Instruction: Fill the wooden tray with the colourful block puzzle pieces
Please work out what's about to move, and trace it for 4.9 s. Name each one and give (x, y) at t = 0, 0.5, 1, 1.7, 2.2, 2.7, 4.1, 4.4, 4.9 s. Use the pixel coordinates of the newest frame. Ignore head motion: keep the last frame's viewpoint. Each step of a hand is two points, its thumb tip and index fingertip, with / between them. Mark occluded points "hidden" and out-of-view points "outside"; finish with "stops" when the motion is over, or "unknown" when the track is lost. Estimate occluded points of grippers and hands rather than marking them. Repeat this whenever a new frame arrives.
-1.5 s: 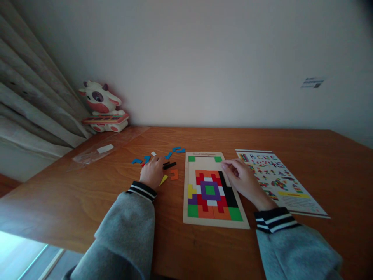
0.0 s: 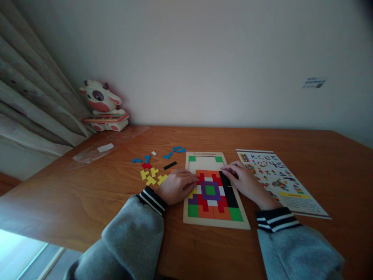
yellow branched piece: (162, 179) (163, 178) (164, 177) (193, 176) (193, 182) (191, 187) stops
yellow branched piece: (154, 172) (154, 172) (154, 172) (154, 172) (154, 172) (154, 172) (162, 169) (163, 168) (161, 166)
left hand: (196, 184)/(202, 183) (185, 179)/(189, 177) (164, 176)/(177, 168) (194, 178)/(196, 170) (177, 196)/(192, 197) (178, 196)/(191, 199) (160, 169)/(167, 168) (165, 168)/(169, 163) (161, 165)/(165, 161)
right hand: (223, 170)/(220, 170) (228, 166)/(224, 165) (228, 165)/(224, 163) (195, 170)/(191, 167) (195, 174)/(191, 175) (193, 179)/(190, 178) (205, 173)/(196, 163) (207, 175)/(196, 166) (209, 169)/(204, 162)

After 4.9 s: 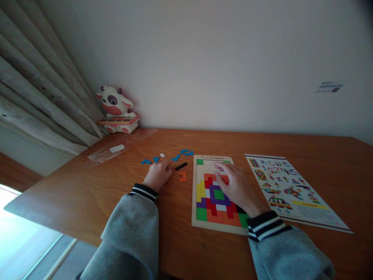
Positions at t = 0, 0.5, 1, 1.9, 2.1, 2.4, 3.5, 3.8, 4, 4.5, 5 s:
wooden puzzle tray: (220, 191) (220, 191) (220, 191) (220, 191) (220, 191) (220, 191) (220, 193) (220, 194) (219, 196) (218, 204) (219, 209)
yellow branched piece: (170, 167) (200, 180) (204, 175) (197, 175) (198, 178) (196, 191) stops
yellow branched piece: (159, 183) (159, 183) (159, 183) (159, 183) (159, 183) (159, 183) (159, 183) (163, 185) (164, 185) (170, 181) (195, 168)
left hand: (170, 167)/(174, 163) (200, 181)/(201, 177) (199, 178)/(201, 170) (194, 176)/(198, 175) (192, 180)/(199, 178) (191, 184)/(201, 180) (157, 182)/(159, 173) (161, 188)/(167, 183) (164, 190)/(169, 184) (170, 186)/(172, 179) (197, 173)/(194, 166)
right hand: (218, 173)/(213, 165) (203, 177)/(196, 177) (208, 175)/(205, 171) (200, 171)/(195, 169) (200, 172)/(195, 167) (207, 166)/(202, 164) (233, 172)/(228, 164) (233, 172)/(228, 164) (233, 173)/(227, 165) (234, 178)/(225, 166) (231, 174)/(227, 168)

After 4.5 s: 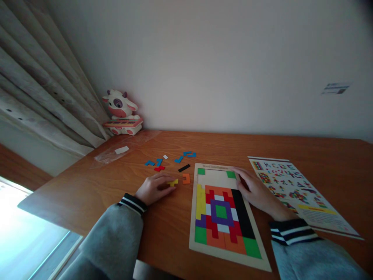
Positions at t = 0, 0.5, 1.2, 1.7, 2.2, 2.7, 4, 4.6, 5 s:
yellow branched piece: (174, 183) (199, 170) (203, 178) (205, 183) (204, 183) (203, 183) (204, 188) stops
yellow branched piece: (158, 178) (158, 178) (158, 178) (158, 178) (158, 178) (158, 178) (159, 176) (188, 178) (213, 180)
left hand: (174, 188)/(176, 180) (201, 175)/(198, 168) (206, 174)/(205, 173) (206, 180)/(206, 176) (202, 180)/(204, 179) (205, 184)/(206, 181) (167, 171)/(157, 174) (166, 175)/(164, 180) (211, 175)/(207, 182)
right hand: (238, 181)/(229, 169) (235, 176)/(230, 171) (207, 182)/(206, 180) (210, 184)/(206, 180) (209, 184)/(205, 180) (209, 183)/(205, 182) (236, 167)/(231, 167) (232, 170)/(229, 179) (219, 179)/(214, 174)

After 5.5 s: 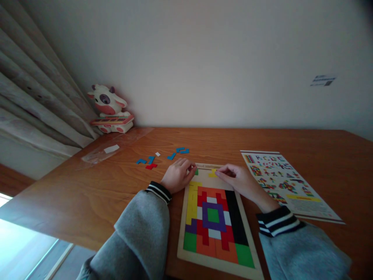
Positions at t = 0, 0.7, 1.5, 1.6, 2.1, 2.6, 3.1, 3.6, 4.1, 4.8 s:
yellow branched piece: (213, 173) (208, 183) stops
black bar piece: (177, 164) (177, 164) (177, 164) (177, 164) (177, 165) (197, 171) (223, 183) (222, 187) stops
left hand: (195, 168)/(195, 169) (192, 175)/(194, 174) (183, 173)/(183, 165) (182, 178)/(183, 167) (175, 166)/(180, 162) (194, 173)/(192, 169) (202, 183)/(205, 184) (202, 185)/(205, 187) (202, 185)/(204, 186) (199, 180)/(202, 181)
right hand: (217, 173)/(217, 174) (210, 181)/(207, 179) (214, 172)/(210, 172) (216, 170)/(212, 170) (222, 165)/(219, 163) (213, 172)/(209, 168) (224, 179)/(223, 183) (219, 184)/(222, 186) (219, 178)/(221, 185) (215, 175)/(215, 181)

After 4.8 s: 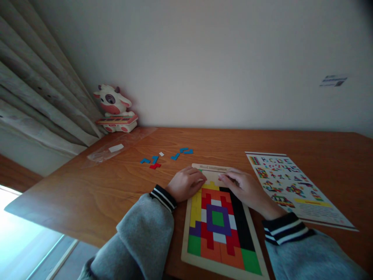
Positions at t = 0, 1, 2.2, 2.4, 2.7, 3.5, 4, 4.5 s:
orange U-shaped piece: (183, 174) (183, 174) (184, 171) (185, 167) (186, 165) (216, 176) (212, 179) (212, 181)
left hand: (204, 181)/(206, 182) (194, 177)/(195, 171) (186, 174)/(187, 169) (186, 169)/(186, 168) (185, 165)/(188, 164) (202, 185)/(205, 174) stops
right hand: (221, 177)/(220, 183) (219, 176)/(216, 177) (227, 169)/(225, 169) (231, 166)/(228, 166) (227, 168)/(226, 168) (222, 173)/(217, 171) (216, 177)/(210, 176) (215, 180)/(212, 180)

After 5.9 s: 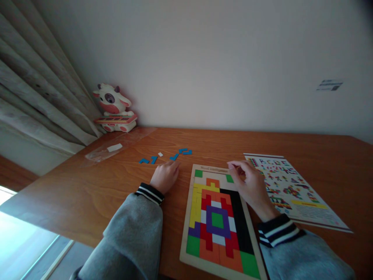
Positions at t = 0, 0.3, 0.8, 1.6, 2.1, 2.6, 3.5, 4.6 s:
red T-shaped piece: hidden (202, 178) (217, 170) (221, 181) (223, 179) (225, 181) stops
blue zigzag piece: (174, 157) (174, 157) (174, 157) (174, 157) (174, 157) (174, 157) (175, 158) (223, 180)
left hand: (178, 168)/(182, 166) (203, 177)/(197, 174) (205, 175)/(200, 174) (205, 181)/(204, 181) (206, 182)/(204, 182) (206, 182)/(204, 182) (178, 162)/(179, 155) (219, 184)/(224, 182)
right hand: (231, 167)/(229, 165) (217, 177)/(213, 174) (222, 174)/(217, 167) (223, 181)/(221, 174) (224, 179)/(225, 174) (226, 177)/(226, 174) (231, 167)/(230, 167) (224, 178)/(220, 178)

